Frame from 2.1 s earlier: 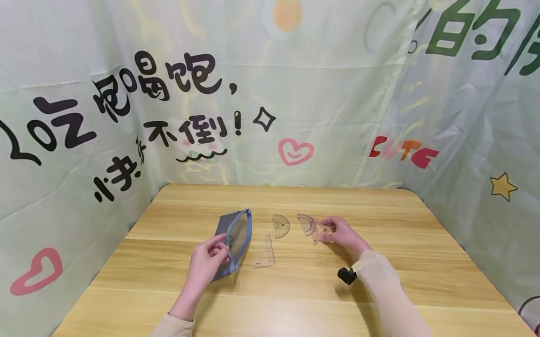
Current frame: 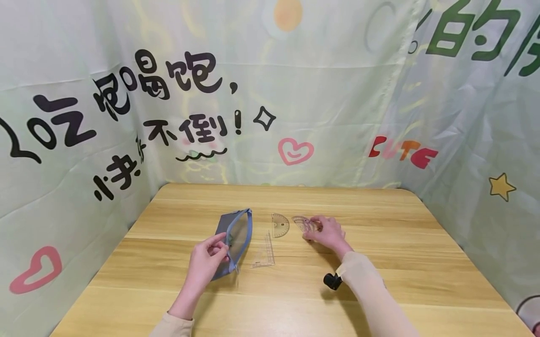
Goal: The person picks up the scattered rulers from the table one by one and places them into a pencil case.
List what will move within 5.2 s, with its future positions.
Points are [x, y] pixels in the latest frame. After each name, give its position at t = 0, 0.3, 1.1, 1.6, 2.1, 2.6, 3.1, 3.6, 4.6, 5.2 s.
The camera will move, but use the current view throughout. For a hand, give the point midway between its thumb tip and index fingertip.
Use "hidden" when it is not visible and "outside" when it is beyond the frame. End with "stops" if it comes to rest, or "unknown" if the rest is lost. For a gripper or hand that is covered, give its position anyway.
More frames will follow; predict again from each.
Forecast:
pink transparent triangle ruler: [310, 227] [312, 227] [311, 228] [311, 228] [312, 227] [313, 226] [313, 226] [307, 227] [287, 223] [275, 224]
right hand: [313, 228] [314, 229] [317, 232] [317, 229] [318, 226] [321, 225] [324, 222] [318, 221] [299, 219] [286, 222]

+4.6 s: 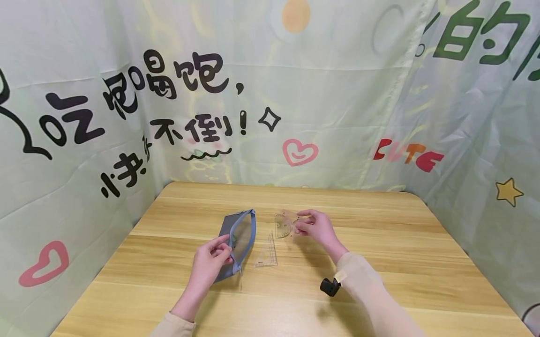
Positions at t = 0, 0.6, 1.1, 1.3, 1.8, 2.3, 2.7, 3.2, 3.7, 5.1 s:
pink transparent triangle ruler: [290, 224] [278, 224] [266, 226] [264, 226] [256, 228] [247, 230] [245, 230] [244, 230] [242, 233] hidden
right hand: [302, 220] [289, 223] [277, 223] [274, 223] [267, 223] [259, 225] [258, 227] [256, 228] [252, 228] [268, 220]

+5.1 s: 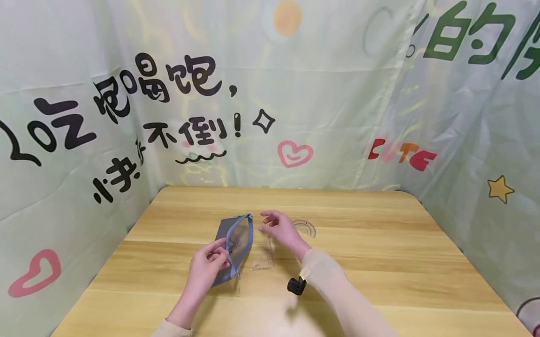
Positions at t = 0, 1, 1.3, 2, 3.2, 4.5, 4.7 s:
right hand: [263, 222] [277, 216] [280, 214] [291, 212] [303, 219] [307, 225] [307, 225]

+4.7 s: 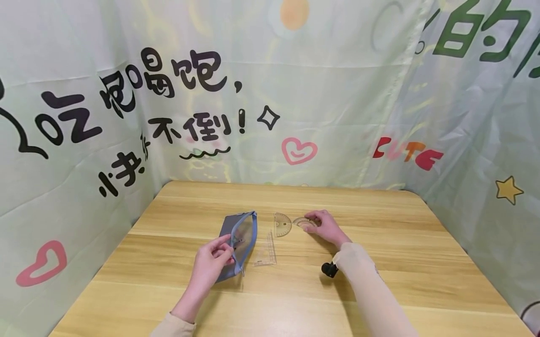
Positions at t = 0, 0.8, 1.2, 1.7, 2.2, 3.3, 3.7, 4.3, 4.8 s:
clear protractor with arc cutout: [305, 223] [306, 222] [306, 222] [306, 222] [307, 221] [306, 221] [303, 221] [297, 217] [288, 215]
right hand: [310, 223] [311, 223] [310, 223] [311, 223] [313, 222] [314, 220] [314, 217] [308, 214] [301, 213]

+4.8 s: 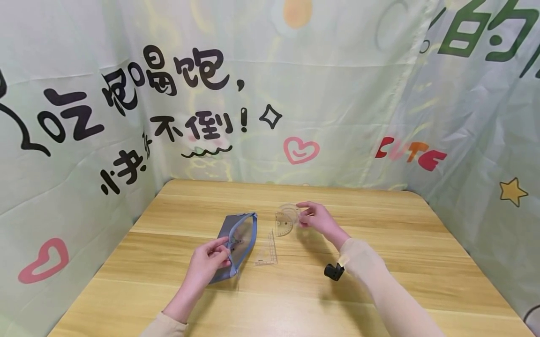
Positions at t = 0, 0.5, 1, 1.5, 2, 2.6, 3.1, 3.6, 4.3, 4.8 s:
clear protractor with arc cutout: [290, 214] [281, 218] [273, 223] [264, 226] [258, 228] [247, 231] [242, 231] [240, 233] hidden hidden
right hand: [302, 213] [292, 216] [285, 221] [275, 223] [266, 226] [256, 227] [252, 229] stops

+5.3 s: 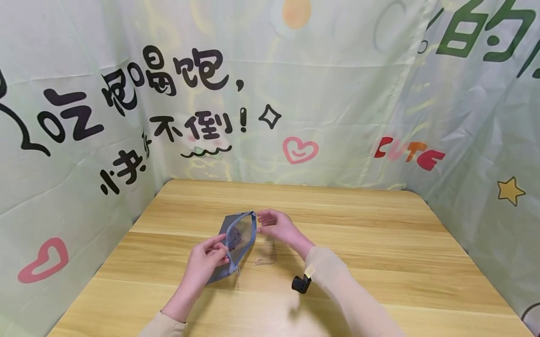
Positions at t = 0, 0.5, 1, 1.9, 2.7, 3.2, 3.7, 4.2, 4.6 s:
right hand: [260, 223] [267, 220] [272, 216] [279, 216] [281, 220] [282, 224] [284, 224] stops

